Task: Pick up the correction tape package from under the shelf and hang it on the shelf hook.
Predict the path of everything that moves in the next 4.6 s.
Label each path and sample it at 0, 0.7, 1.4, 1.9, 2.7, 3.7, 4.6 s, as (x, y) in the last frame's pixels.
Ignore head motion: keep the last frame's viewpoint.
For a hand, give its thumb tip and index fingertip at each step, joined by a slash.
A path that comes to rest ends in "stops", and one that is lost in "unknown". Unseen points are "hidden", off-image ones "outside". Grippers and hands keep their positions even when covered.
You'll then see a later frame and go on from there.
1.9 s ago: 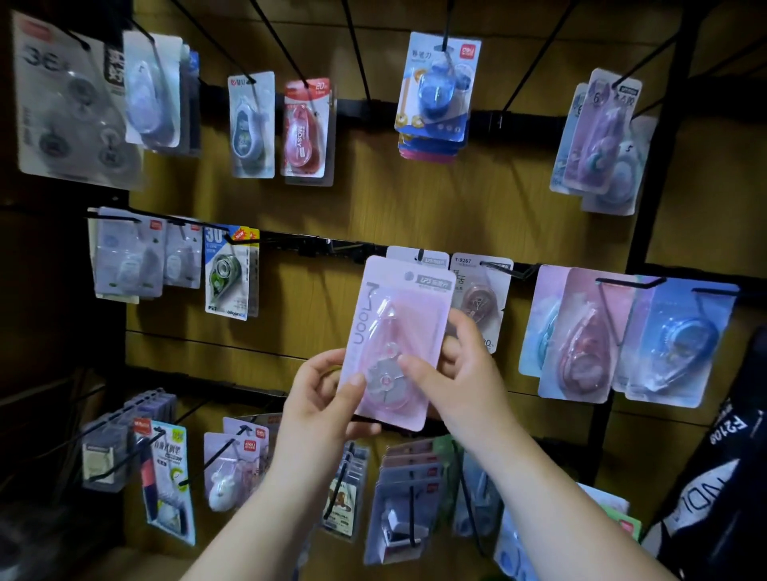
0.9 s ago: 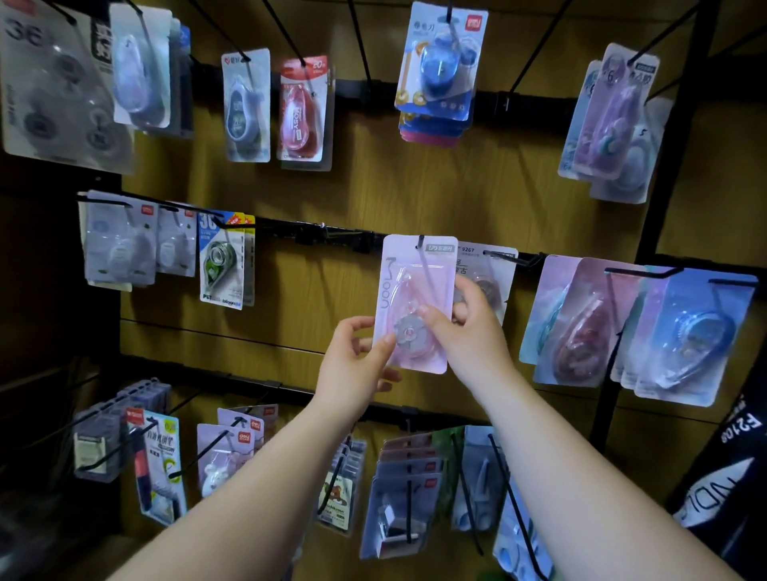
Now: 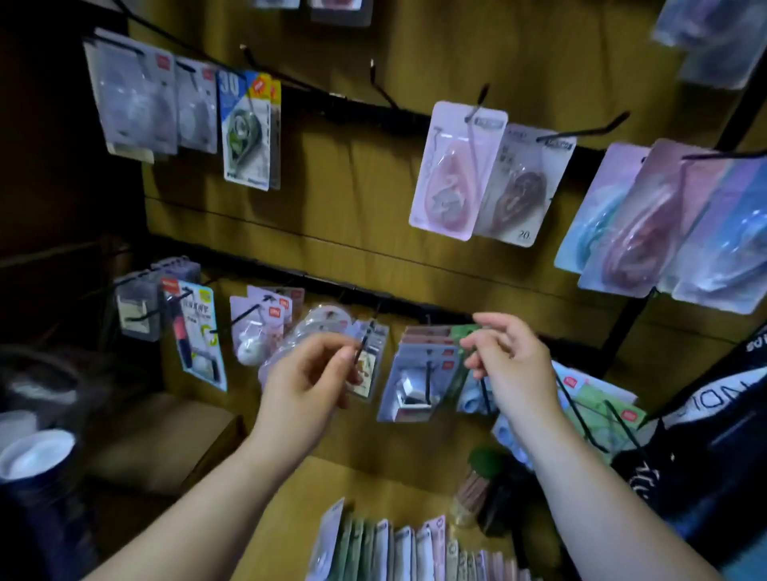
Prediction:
lavender Moon correction tape package: (325, 543) (325, 543) (326, 526) (323, 531) (313, 526) (361, 254) (407, 236)
green panda correction tape package: (343, 550) (343, 550) (338, 542) (330, 547) (327, 568) (298, 244) (341, 284)
green panda correction tape package: (355, 551) (355, 551) (349, 547) (342, 549) (340, 563) hidden hidden
left hand: (346, 344)/(364, 349) (323, 529)/(325, 520) (318, 555)/(311, 538) (305, 560)/(312, 556) (289, 534)/(276, 525) (359, 284)/(308, 237) (355, 290)/(339, 265)
right hand: (476, 332)/(464, 321) (381, 570)/(375, 561) (363, 577)/(361, 549) (343, 576)/(343, 557) outside/(330, 549) (348, 295)/(358, 279) (406, 274)/(398, 252)

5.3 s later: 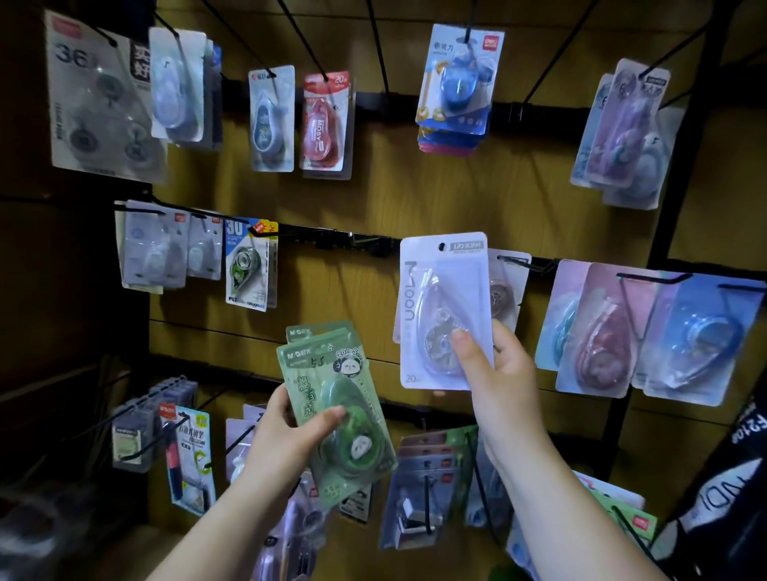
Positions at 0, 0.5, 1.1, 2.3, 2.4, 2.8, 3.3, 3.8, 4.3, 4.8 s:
lavender Moon correction tape package: (446, 311) (439, 298) (395, 279) stops
green panda correction tape package: (340, 414) (326, 416) (307, 407) (365, 301) (363, 296) (360, 297) (373, 294) (361, 279) (361, 279) hidden
green panda correction tape package: hidden hidden hidden (294, 403) (294, 403) (295, 404) (283, 400) (272, 385) (316, 375) (364, 305)
green panda correction tape package: hidden hidden hidden (234, 368) (234, 367) (233, 365) (217, 362) (199, 345) (248, 355) (260, 371)
left hand: (343, 403)/(325, 380) (329, 407)/(311, 376) (299, 401)/(290, 367) (273, 405)/(270, 377) (272, 406)/(270, 377) (274, 404)/(274, 377) (261, 399)/(256, 371) (247, 388)/(247, 357) (265, 373)/(278, 359) (247, 378)/(257, 363)
right hand: (451, 328)/(449, 311) (445, 307)/(449, 306) (337, 393)/(341, 415) (408, 297)/(401, 314) (403, 291)/(398, 305) (402, 291)/(395, 305) (408, 291)/(398, 297) (363, 319)/(381, 306) (326, 379)/(324, 380) (376, 310)/(378, 309)

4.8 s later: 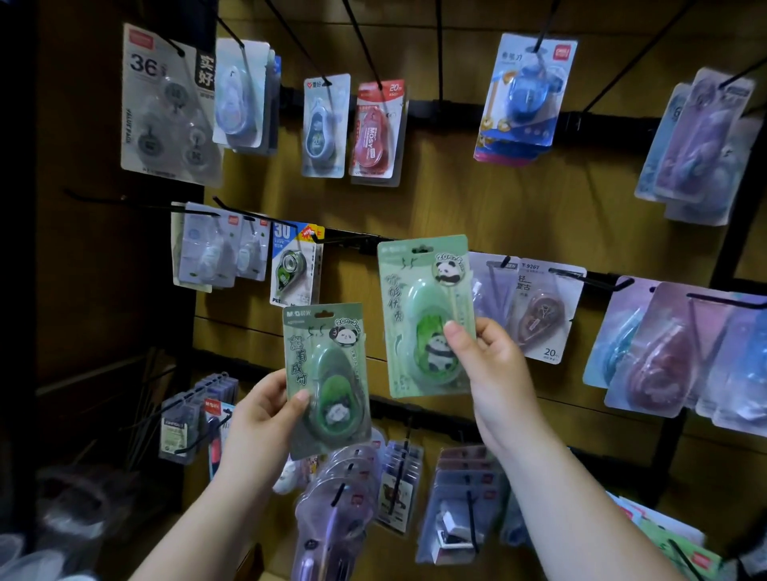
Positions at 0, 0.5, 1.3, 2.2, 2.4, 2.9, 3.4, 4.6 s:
green panda correction tape package: (428, 316) (420, 317) (412, 293) hidden hidden hidden hidden hidden
green panda correction tape package: (327, 379) (323, 381) (321, 366) (419, 315) (418, 316) (417, 302) stops
left hand: (307, 382)/(319, 368) (303, 384)/(315, 371) (301, 371)/(313, 354) (388, 366)/(396, 358) (387, 363)/(397, 358) (387, 334)/(393, 339) (381, 482)/(396, 495) outside
right hand: (439, 322)/(442, 322) (433, 314)/(433, 320) (421, 330)/(448, 316) (446, 309)/(446, 330) (445, 311)/(444, 331) (441, 297)/(435, 305) (462, 421)/(460, 417) outside

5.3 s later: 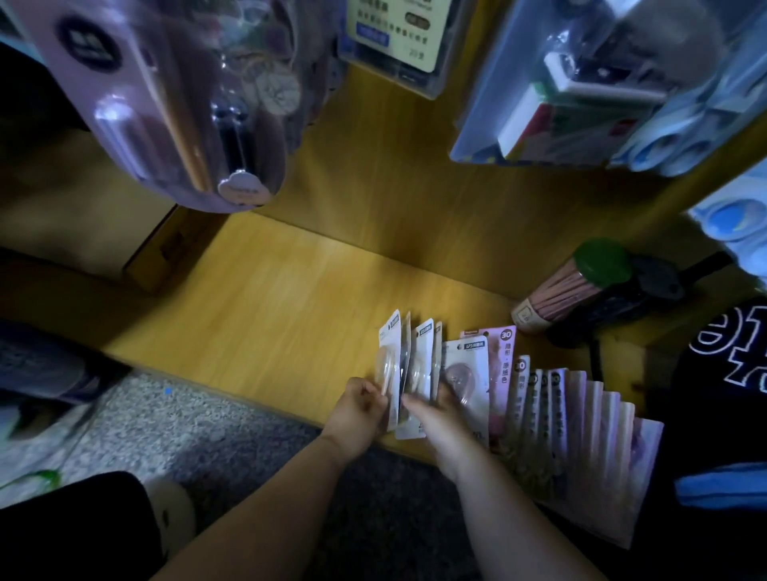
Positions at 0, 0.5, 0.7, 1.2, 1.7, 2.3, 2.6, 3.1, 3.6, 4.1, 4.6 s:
white 20m yellow correction tape package: (388, 369) (369, 369) (378, 413) hidden hidden hidden hidden hidden hidden hidden hidden
white 12m blue correction tape package: (405, 365) (388, 359) (379, 351) (269, 247) hidden hidden hidden hidden hidden hidden hidden
white 20m yellow correction tape package: (419, 374) (410, 372) (433, 388) hidden hidden hidden hidden hidden hidden hidden hidden
white 12m yellow correction tape package: (437, 359) (435, 345) (460, 350) hidden hidden hidden hidden hidden hidden hidden hidden
left hand: (383, 392)/(381, 394) (371, 381)/(363, 340) (365, 385)/(369, 344) unknown
right hand: (396, 395)/(417, 371) (402, 396)/(392, 371) (414, 408)/(388, 392) unknown

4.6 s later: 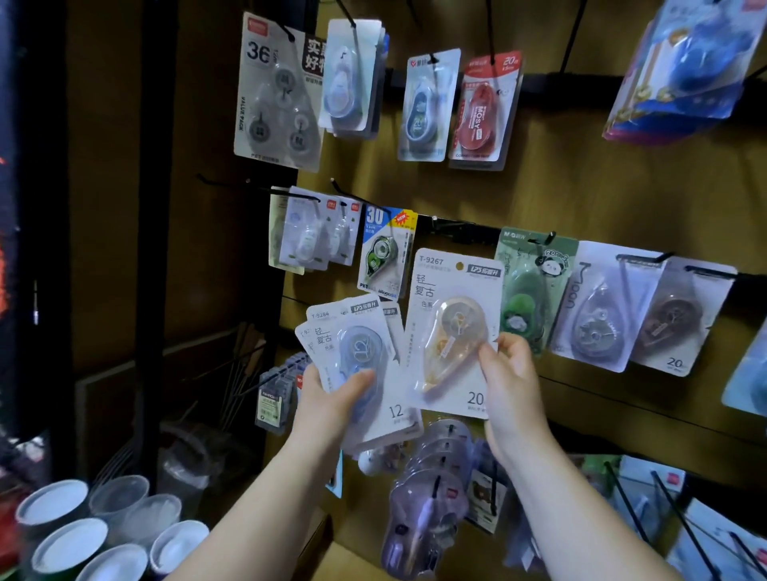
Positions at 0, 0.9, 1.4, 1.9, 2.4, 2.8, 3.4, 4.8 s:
white 20m yellow correction tape package: (452, 333) (438, 292) (451, 274) (466, 258) (466, 258) (466, 258) (466, 258) hidden
white 12m blue correction tape package: (361, 371) (362, 360) (355, 343) (368, 338) (443, 331) (471, 297) (452, 283) (507, 225)
white 20m yellow correction tape package: hidden hidden hidden hidden (388, 358) (360, 366) (361, 365) (421, 356)
white 12m yellow correction tape package: hidden hidden hidden hidden (325, 320) (295, 328) (300, 328) (337, 308)
left hand: (369, 370)/(361, 352) (366, 366)/(333, 337) (362, 359)/(327, 321) (368, 350)/(335, 313) (379, 368)/(357, 324) (350, 370)/(318, 331) (354, 373)/(325, 331) (371, 344)/(369, 309)
right hand: (475, 340)/(477, 338) (466, 291)/(469, 290) (479, 280)/(488, 272) (375, 362)/(389, 345) (445, 353)/(449, 358) (482, 322)/(494, 328) (470, 302)/(475, 306) (420, 358)/(426, 357)

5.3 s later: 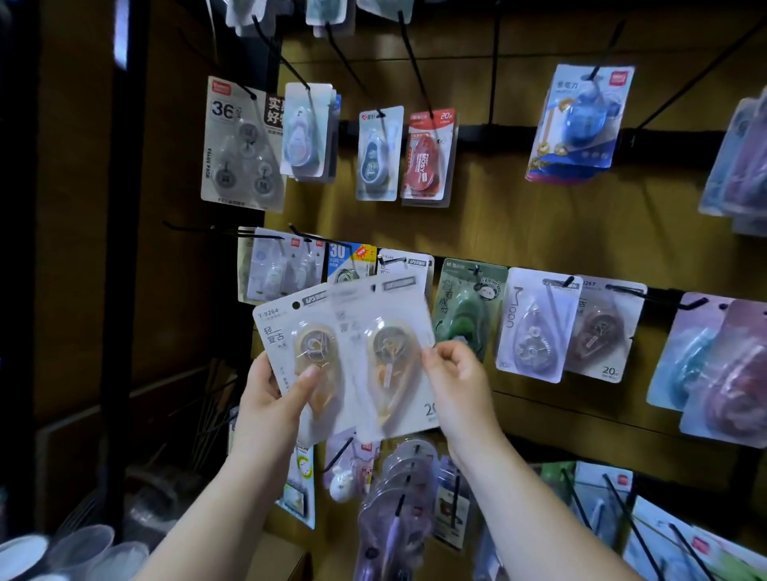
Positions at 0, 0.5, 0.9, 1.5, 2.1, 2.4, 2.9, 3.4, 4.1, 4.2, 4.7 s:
white 20m yellow correction tape package: (386, 356) (379, 315) (383, 320) (392, 316) (397, 298) stops
white 12m yellow correction tape package: (304, 365) (296, 371) (298, 374) (296, 378) (307, 386) (353, 373) (387, 310) (377, 314) (387, 306) (388, 304) (397, 313)
left hand: (316, 366)/(308, 339) (296, 368)/(286, 340) (300, 370)/(289, 345) (298, 377)/(289, 351) (305, 385)/(292, 351) (358, 373)/(335, 337) (363, 360)/(370, 336) (352, 361)/(358, 338) (360, 348)/(365, 350) (359, 365)/(364, 366) outside
right hand: (420, 345)/(423, 363) (417, 303)/(421, 318) (421, 311)/(424, 328) (429, 307)/(427, 319) (398, 329)/(414, 304) (372, 334)/(374, 354) (416, 272)/(416, 290) (407, 277)/(408, 295) (414, 294)/(412, 302) (413, 310)/(414, 309) outside

